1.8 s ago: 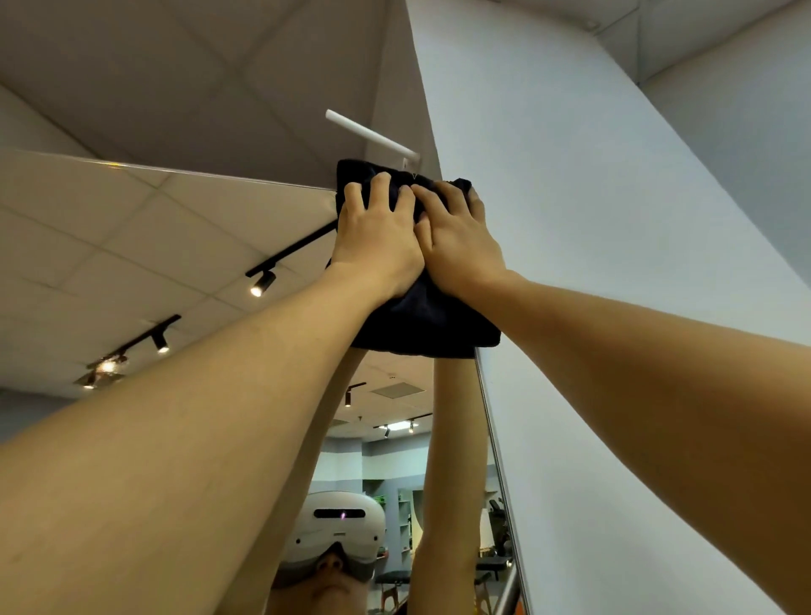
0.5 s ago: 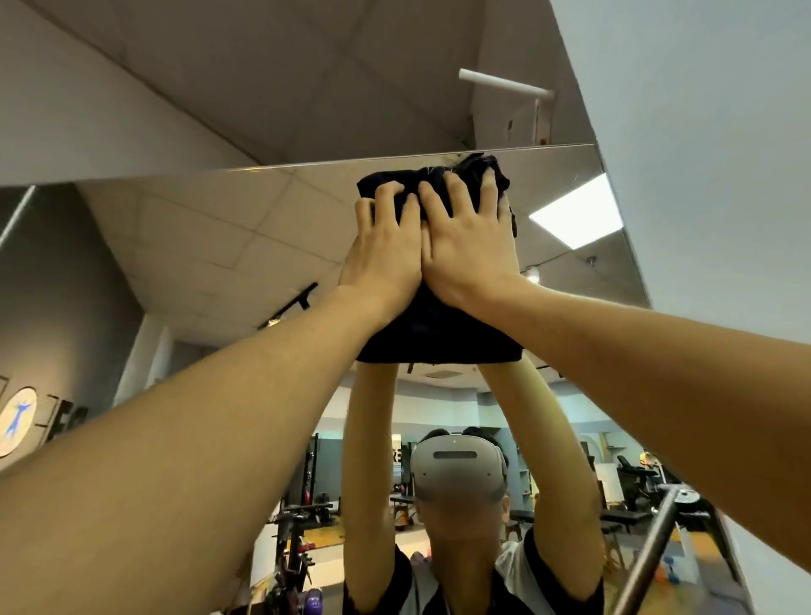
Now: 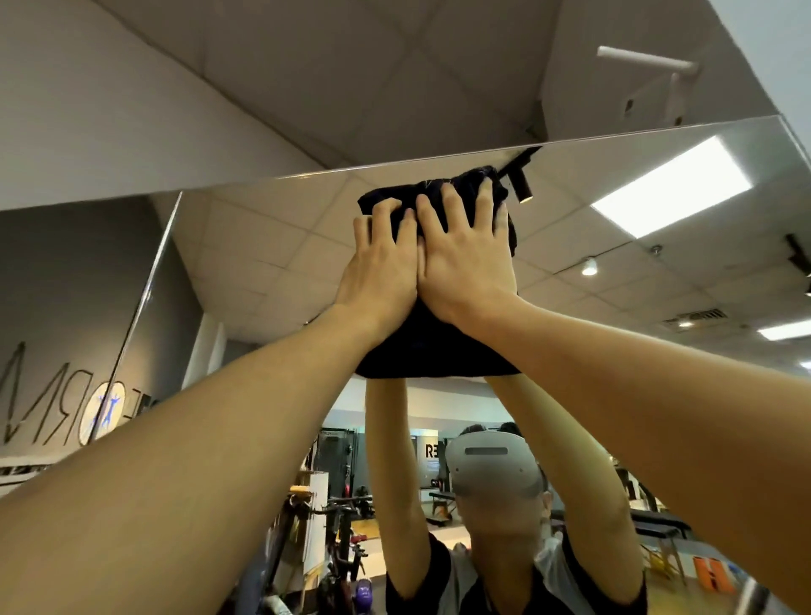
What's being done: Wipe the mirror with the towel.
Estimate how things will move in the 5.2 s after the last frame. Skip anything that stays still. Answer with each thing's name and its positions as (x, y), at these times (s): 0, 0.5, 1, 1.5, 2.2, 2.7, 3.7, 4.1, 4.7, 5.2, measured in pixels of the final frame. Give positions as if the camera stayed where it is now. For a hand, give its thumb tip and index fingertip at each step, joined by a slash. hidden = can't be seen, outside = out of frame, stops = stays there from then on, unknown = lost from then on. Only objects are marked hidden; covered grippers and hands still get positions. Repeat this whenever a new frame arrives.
dark folded towel: (436, 276) (307, 283) (197, 293) (193, 292) (168, 346) (144, 422) (289, 426) (468, 411) (720, 389) outside
left hand: (420, 235)/(410, 206) (283, 246)/(282, 219) (171, 266)/(173, 236) (160, 249)/(168, 234) (147, 306)/(153, 271) (135, 379)/(139, 334) (294, 376)/(285, 327) (470, 358)/(442, 305) (737, 333)/(669, 272) outside/(774, 263)
right hand: (422, 237)/(432, 196) (284, 244)/(300, 206) (169, 257)/(192, 221) (170, 249)/(197, 225) (143, 308)/(172, 266) (138, 382)/(166, 335) (300, 377)/(323, 325) (488, 358)/(487, 302) (749, 332)/(717, 272) outside

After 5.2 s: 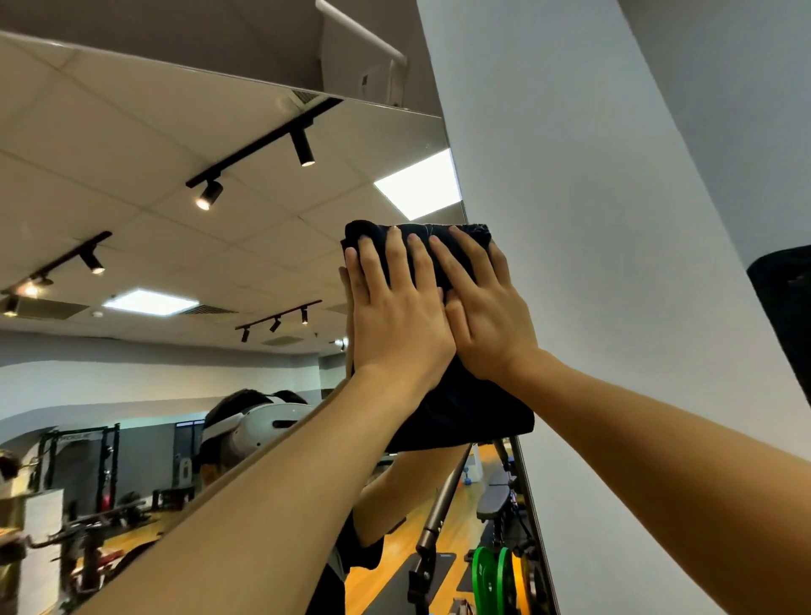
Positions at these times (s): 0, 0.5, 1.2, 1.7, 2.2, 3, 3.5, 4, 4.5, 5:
dark folded towel: (433, 336) (445, 363) (419, 490) (276, 523) outside outside hidden hidden outside outside
left hand: (438, 285)/(406, 234) (444, 327)/(410, 278) (396, 447)/(365, 380) (232, 472)/(211, 394) outside outside unknown
right hand: (449, 285)/(441, 238) (460, 330)/(457, 279) (408, 445)/(405, 371) (251, 476)/(269, 381) outside outside unknown

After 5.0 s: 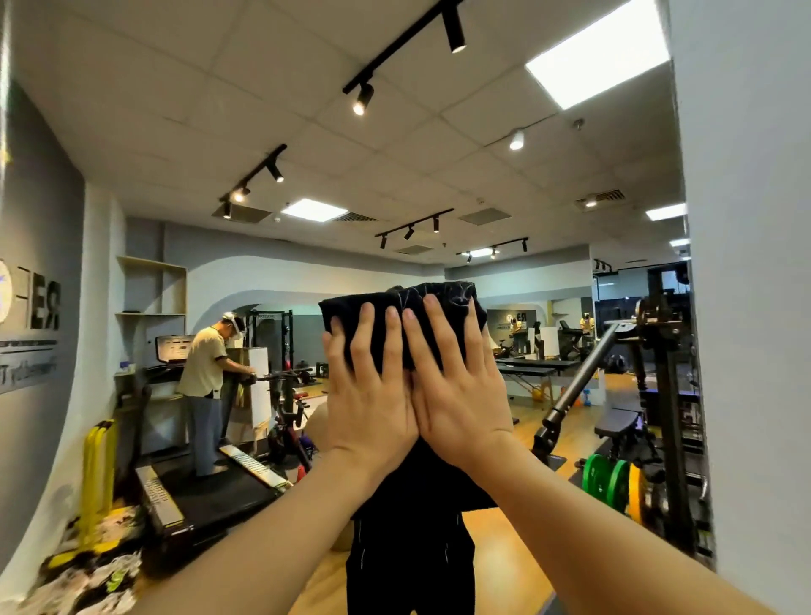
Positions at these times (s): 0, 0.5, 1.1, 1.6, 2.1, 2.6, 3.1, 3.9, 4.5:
dark folded towel: (405, 397) (589, 381) (658, 385) (671, 464) (647, 498) (479, 512) (250, 530) (69, 545) (68, 551)
left hand: (409, 370)/(384, 314) (597, 347)/(570, 294) (654, 351)/(626, 301) (663, 440)/(634, 388) (614, 467)/(605, 413) (467, 485)/(455, 433) (226, 504)/(221, 450) (29, 532)/(13, 471) (11, 548)/(2, 485)
right hand: (411, 369)/(416, 312) (605, 343)/(604, 292) (668, 347)/(666, 298) (675, 439)/(665, 380) (626, 468)/(630, 406) (471, 491)/(491, 424) (234, 512)/(262, 440) (26, 537)/(29, 474) (11, 558)/(6, 495)

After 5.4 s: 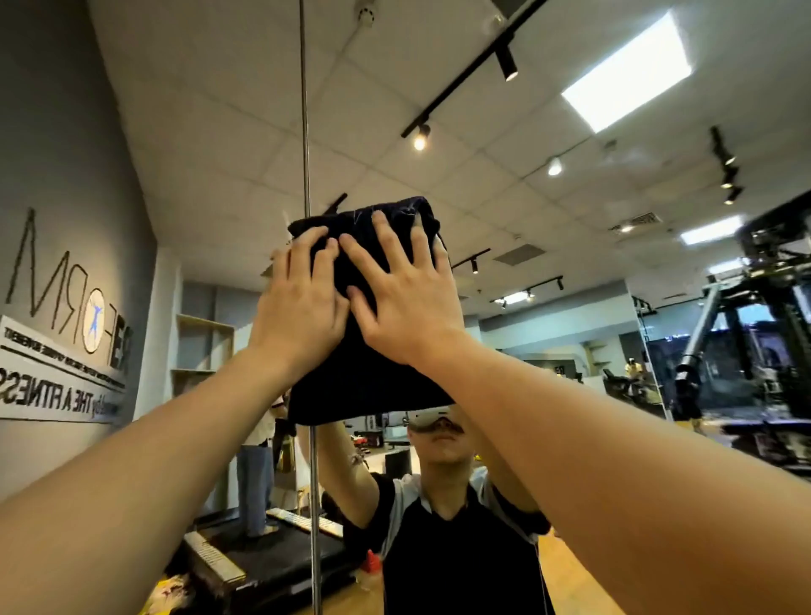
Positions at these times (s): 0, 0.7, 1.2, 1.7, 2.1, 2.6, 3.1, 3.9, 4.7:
dark folded towel: (370, 313) (368, 330) (425, 388) (585, 370) (750, 355) outside outside outside (391, 271)
left hand: (336, 292)/(327, 252) (344, 316)/(330, 266) (414, 372)/(387, 320) (589, 350)/(553, 292) (760, 335)/(716, 271) outside outside outside (372, 255)/(343, 222)
right hand: (355, 286)/(354, 230) (361, 309)/(359, 255) (427, 364)/(416, 309) (602, 340)/(580, 283) (769, 318)/(740, 265) outside outside outside (373, 251)/(369, 203)

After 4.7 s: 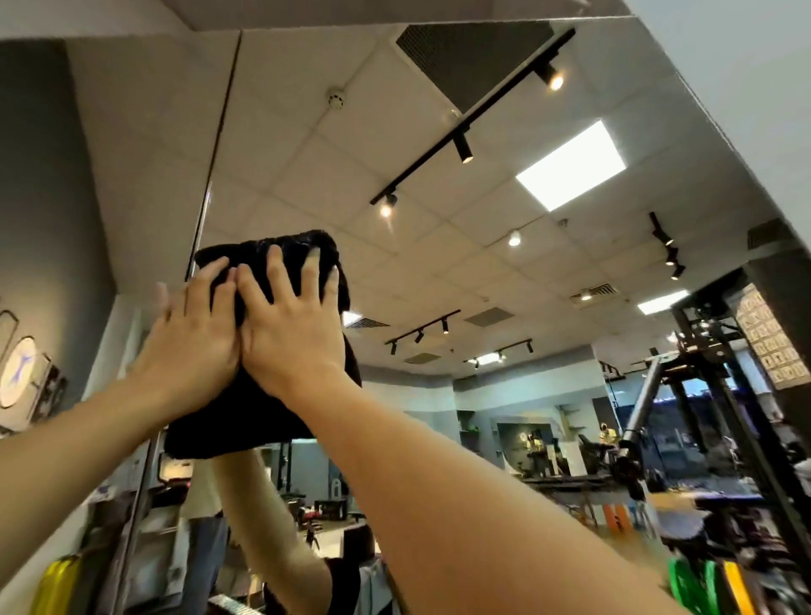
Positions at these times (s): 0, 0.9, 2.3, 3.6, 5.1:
dark folded towel: (266, 345) outside outside outside outside
left hand: (239, 329)/(223, 292) outside outside outside outside
right hand: (241, 325)/(247, 276) outside/(240, 609) outside outside outside

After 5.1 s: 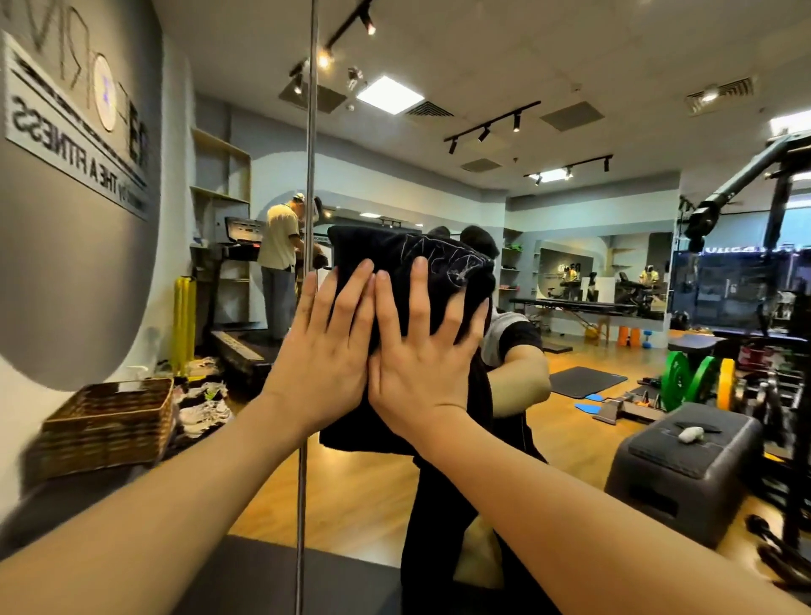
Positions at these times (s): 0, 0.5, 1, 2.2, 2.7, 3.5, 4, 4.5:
dark folded towel: (403, 340) (346, 385) (407, 441) outside outside outside outside outside
left hand: (373, 335)/(364, 270) (322, 390)/(311, 336) (396, 445)/(385, 378) outside outside outside outside outside/(792, 583)
right hand: (377, 337)/(393, 272) (328, 396)/(336, 337) (414, 441)/(410, 383) outside outside outside outside outside/(774, 569)

